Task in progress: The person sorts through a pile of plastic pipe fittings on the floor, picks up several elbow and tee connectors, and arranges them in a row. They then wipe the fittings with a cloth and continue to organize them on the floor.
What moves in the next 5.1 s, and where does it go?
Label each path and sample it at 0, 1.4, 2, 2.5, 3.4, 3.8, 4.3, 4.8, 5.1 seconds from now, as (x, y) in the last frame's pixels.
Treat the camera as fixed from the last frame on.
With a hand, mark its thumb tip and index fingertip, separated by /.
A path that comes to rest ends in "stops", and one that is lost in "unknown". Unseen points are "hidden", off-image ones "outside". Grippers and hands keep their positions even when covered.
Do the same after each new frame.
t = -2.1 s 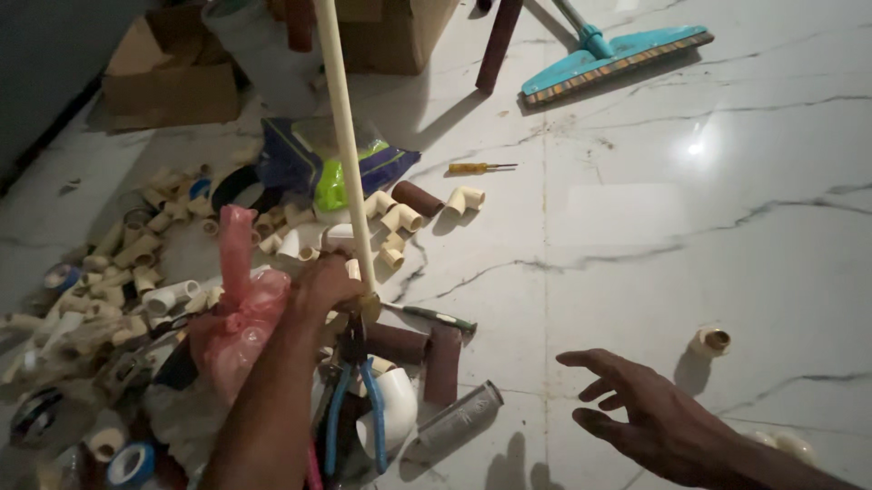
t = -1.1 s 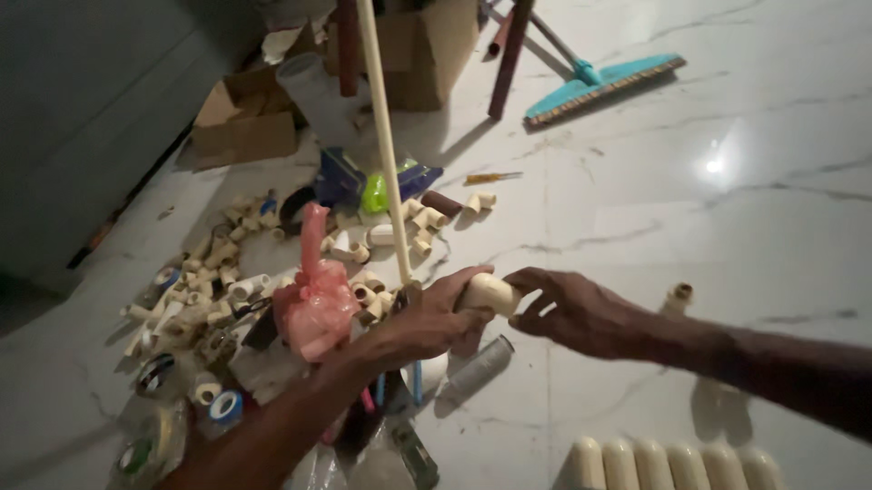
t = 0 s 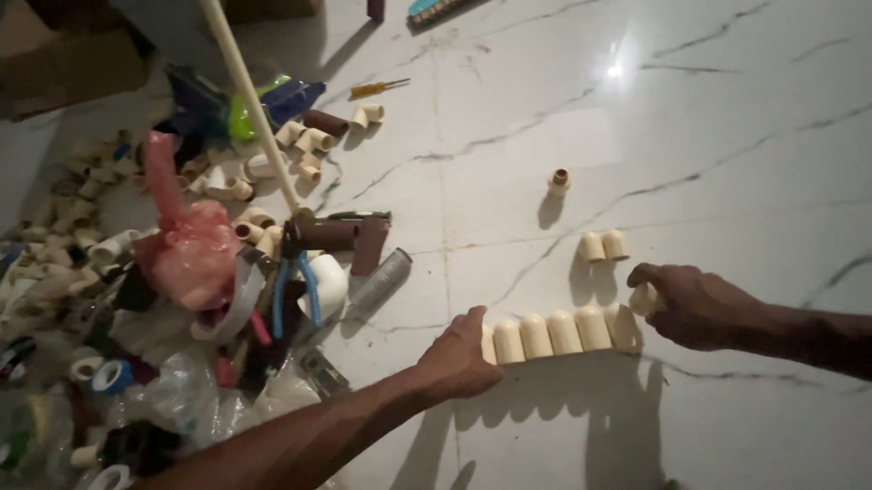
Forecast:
cream plastic elbow fitting: (644, 298) (649, 323) (623, 331) (640, 350) stops
left hand: (492, 370)/(476, 305) (478, 375)/(494, 319) (449, 370)/(467, 300) (319, 317)/(312, 286) (278, 231)/(267, 219) (282, 222)/(277, 214) (293, 229)/(277, 208) (262, 220)/(252, 202) (290, 213)/(280, 208)
right hand: (656, 316)/(635, 282) (653, 370)/(619, 298) (613, 362)/(582, 285) (468, 296)/(444, 236) (360, 216)/(342, 185) (331, 201)/(336, 176) (354, 208)/(347, 183) (366, 214)/(343, 177) (355, 221)/(331, 172)

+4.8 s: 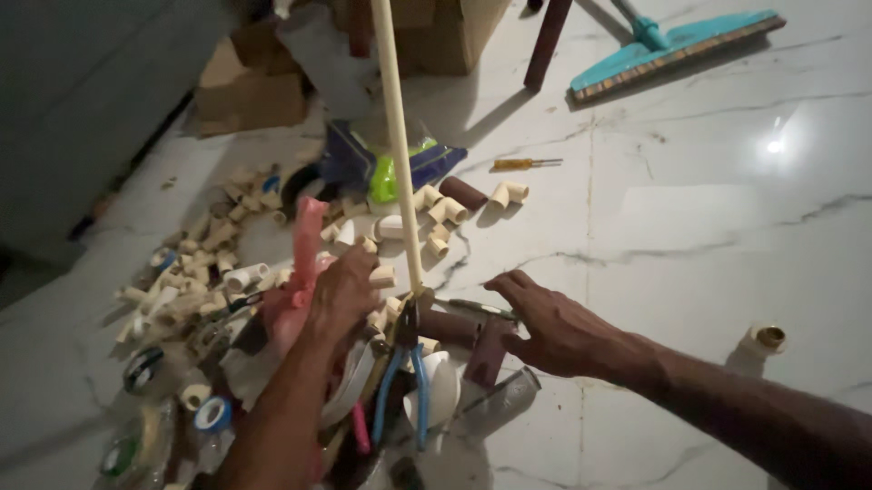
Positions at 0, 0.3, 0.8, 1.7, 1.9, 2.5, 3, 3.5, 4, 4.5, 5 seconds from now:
cream plastic elbow fitting: (380, 276) (407, 291) (494, 364) (724, 426) (719, 451) (572, 465) outside outside outside (296, 415) (375, 246)
beige cloth rag: hidden hidden hidden hidden hidden hidden outside outside (264, 424) (407, 307) (496, 364)
left hand: (379, 291)/(373, 269) (420, 313)/(407, 298) (501, 369)/(507, 327) (571, 476)/(585, 406) outside/(601, 461) outside outside outside (214, 447)/(163, 400) (398, 247)/(381, 224) (415, 238)/(452, 240)
right hand: (506, 340)/(487, 285) (501, 359)/(483, 288) (522, 385)/(511, 329) (732, 464)/(749, 400) outside/(741, 423) outside/(586, 440) outside/(338, 488) outside (281, 450)/(287, 420) (412, 382)/(381, 347) (375, 296)/(384, 257)

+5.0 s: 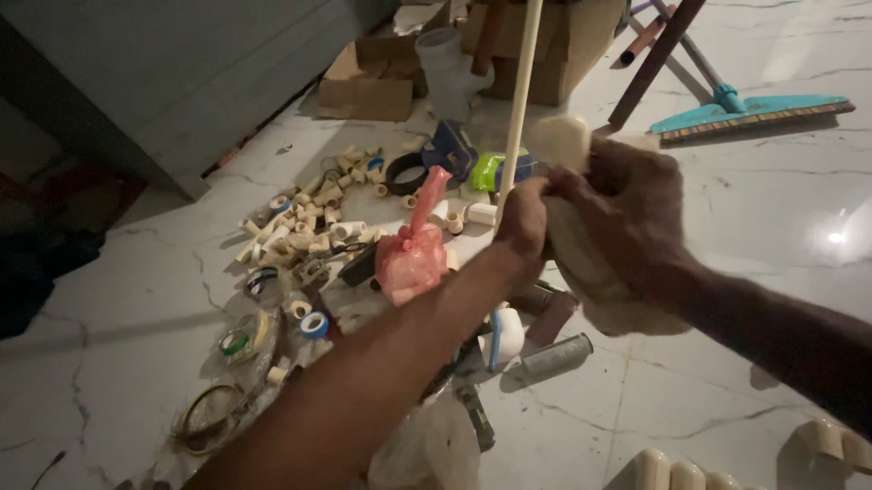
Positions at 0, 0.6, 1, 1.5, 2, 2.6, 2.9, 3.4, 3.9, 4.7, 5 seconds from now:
cream plastic elbow fitting: (559, 143) (498, 131) (543, 149) (517, 170) (571, 129) (521, 118) (529, 128) (535, 130) (511, 91) (532, 118) (503, 115)
beige cloth rag: (599, 265) (570, 234) (586, 124) (601, 205) (596, 236) (572, 201) (579, 194) (597, 165) (568, 222) (596, 230) (618, 207)
left hand: (542, 178)/(568, 187) (496, 118)/(510, 137) (532, 115)/(571, 123) (523, 130)/(522, 145) (608, 118)/(604, 113) (505, 82)/(508, 99) (493, 96)/(522, 124) (538, 109)/(546, 119) (526, 75)/(532, 83) (555, 93)/(555, 96) (540, 101)/(520, 87)
right hand: (554, 173)/(556, 156) (567, 214)/(555, 165) (564, 187)/(568, 116) (594, 208)/(574, 208) (603, 145)/(585, 155) (575, 130)/(576, 130) (573, 129)/(582, 115) (561, 186)/(581, 122) (565, 182)/(550, 175) (600, 171)/(580, 168) (633, 142)/(627, 141)

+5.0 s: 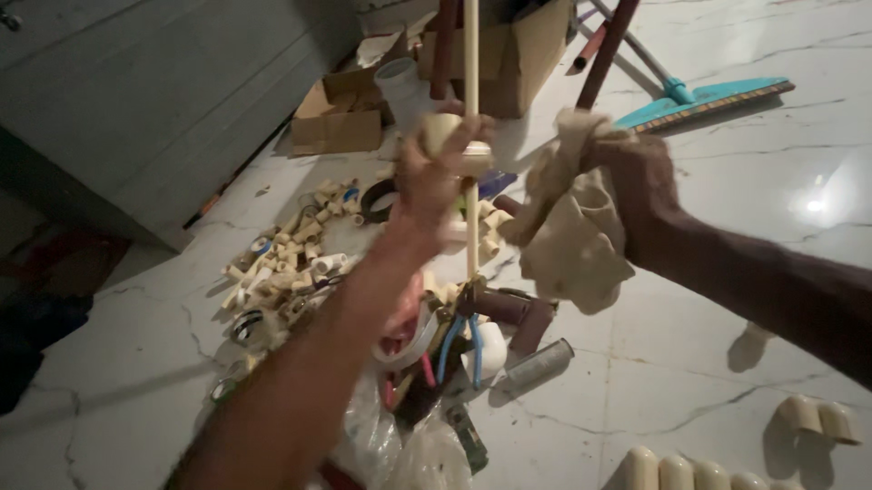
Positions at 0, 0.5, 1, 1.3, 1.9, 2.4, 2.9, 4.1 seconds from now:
cream plastic elbow fitting: (454, 143) (487, 179) (491, 192) (482, 216) (545, 214) (676, 252) (830, 458) outside
beige cloth rag: (572, 218) (561, 211) (578, 259) (602, 272) (580, 280) stops
left hand: (484, 127)/(469, 114) (545, 213)/(528, 126) (497, 201)/(511, 159) (513, 205)/(497, 211) (514, 177)/(532, 205) (653, 305)/(639, 268) (688, 461)/(657, 393) outside/(649, 440)
right hand: (576, 157)/(572, 155) (542, 240)/(511, 199) (577, 202)/(565, 221) (588, 234)/(582, 211) (544, 247)/(544, 210) (658, 266)/(683, 279) outside outside

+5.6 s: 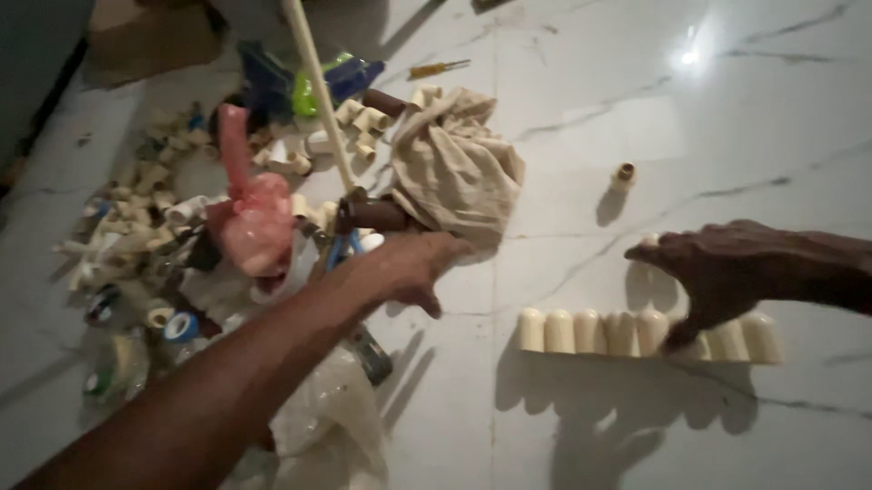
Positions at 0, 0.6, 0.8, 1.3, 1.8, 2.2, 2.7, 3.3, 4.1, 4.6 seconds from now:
cream plastic elbow fitting: (369, 120) (369, 120) (369, 120) (369, 120) (373, 105) (387, 128) (371, 110) hidden hidden (254, 1)
beige cloth rag: (456, 166) (456, 166) (456, 166) (440, 145) (446, 143) (441, 145) (436, 135) (382, 131) (318, 112) outside
left hand: (435, 315)/(467, 247) (333, 227)/(338, 199) (354, 204)/(351, 191) (387, 156)/(378, 130) (388, 132)/(381, 98) (387, 135)/(385, 119) (389, 103)/(382, 111) (320, 42)/(376, 63) (293, 61)/(290, 54) outside
right hand: (674, 354)/(636, 255) (460, 191)/(437, 156) (446, 194)/(397, 143) (456, 187)/(426, 152) (457, 175)/(433, 154) (457, 174)/(433, 157) (446, 131)/(430, 119) (396, 139)/(368, 96) (323, 106)/(325, 89) outside

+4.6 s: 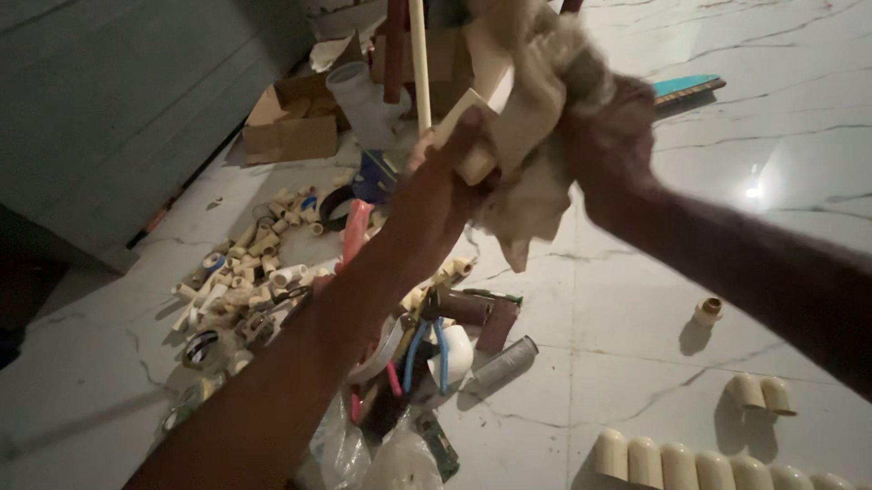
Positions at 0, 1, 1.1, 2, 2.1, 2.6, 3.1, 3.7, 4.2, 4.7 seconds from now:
cream plastic elbow fitting: (466, 136) (509, 155) (507, 154) (496, 140) (503, 145) (510, 131) (509, 123) (501, 169) (497, 198) hidden
beige cloth rag: (538, 122) (552, 236) (530, 207) (554, 223) (543, 243) (557, 244) (551, 208) (565, 231) (552, 228) (536, 237)
left hand: (459, 126)/(482, 127) (537, 163)/(505, 116) (525, 151)/(494, 117) (467, 139)/(498, 160) (478, 147)/(503, 171) (513, 155)/(522, 150) (504, 141)/(500, 146) (482, 150)/(490, 154) (459, 159)/(486, 173) (473, 169)/(490, 175)
right hand: (545, 96)/(574, 92) (526, 167)/(513, 162) (514, 173)/(509, 151) (551, 184)/(534, 161) (534, 175)/(516, 157) (533, 145)/(518, 138) (566, 108)/(552, 108) (526, 161)/(527, 156) (521, 166)/(509, 139) (493, 223)/(513, 181)

